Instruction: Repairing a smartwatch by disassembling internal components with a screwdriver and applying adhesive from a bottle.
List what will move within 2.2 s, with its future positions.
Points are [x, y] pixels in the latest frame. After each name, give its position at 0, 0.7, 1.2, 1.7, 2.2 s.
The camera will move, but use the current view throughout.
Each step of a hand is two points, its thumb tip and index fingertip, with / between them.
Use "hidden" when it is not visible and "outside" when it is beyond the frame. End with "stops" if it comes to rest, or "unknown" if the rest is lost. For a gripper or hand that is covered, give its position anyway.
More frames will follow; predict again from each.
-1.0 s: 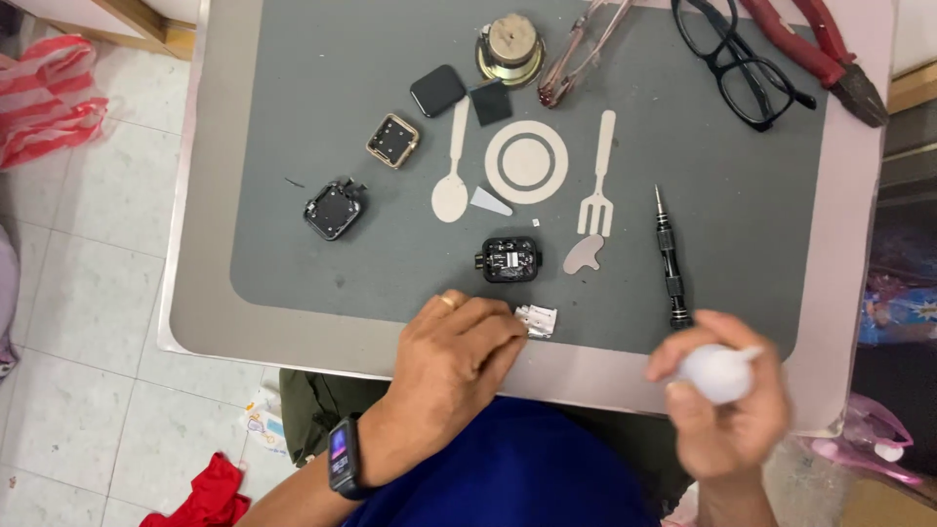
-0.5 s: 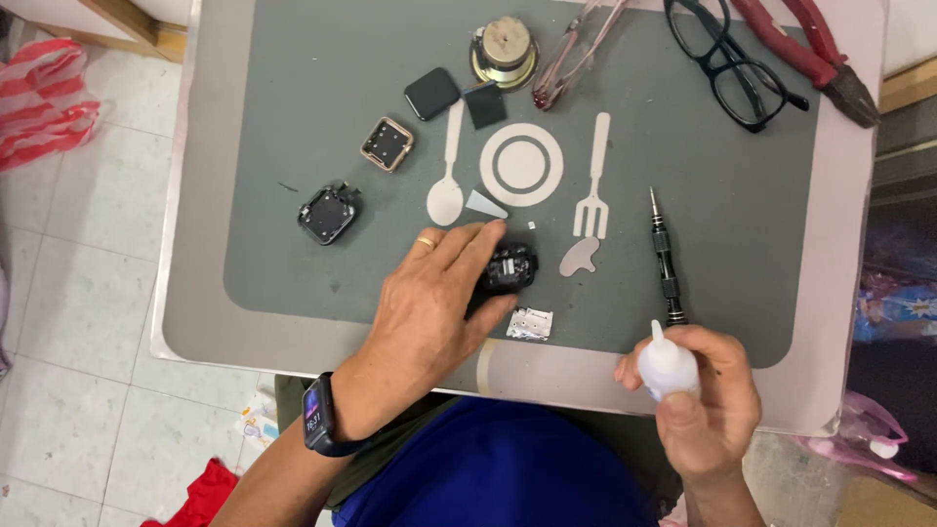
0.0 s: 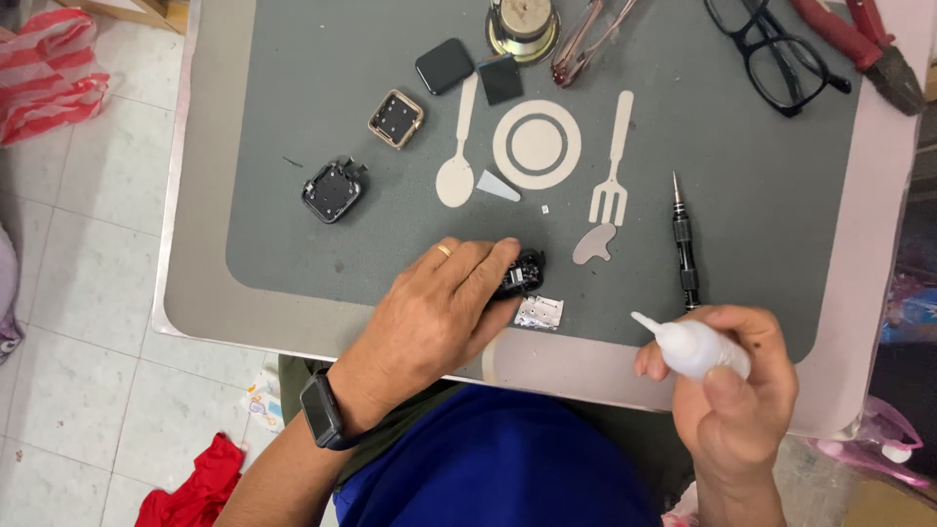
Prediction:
black smartwatch body with exposed internals: [517, 274] [531, 335] [539, 332] stops
white glue bottle: [700, 350] [657, 372] [658, 367] [650, 362] [648, 362]
left hand: [519, 295]/[514, 244] [534, 353]/[529, 305] [538, 348]/[541, 301] stops
right hand: [715, 374]/[709, 325] [660, 387]/[673, 342] [653, 376]/[670, 341] [636, 370]/[661, 335] [632, 369]/[662, 338]

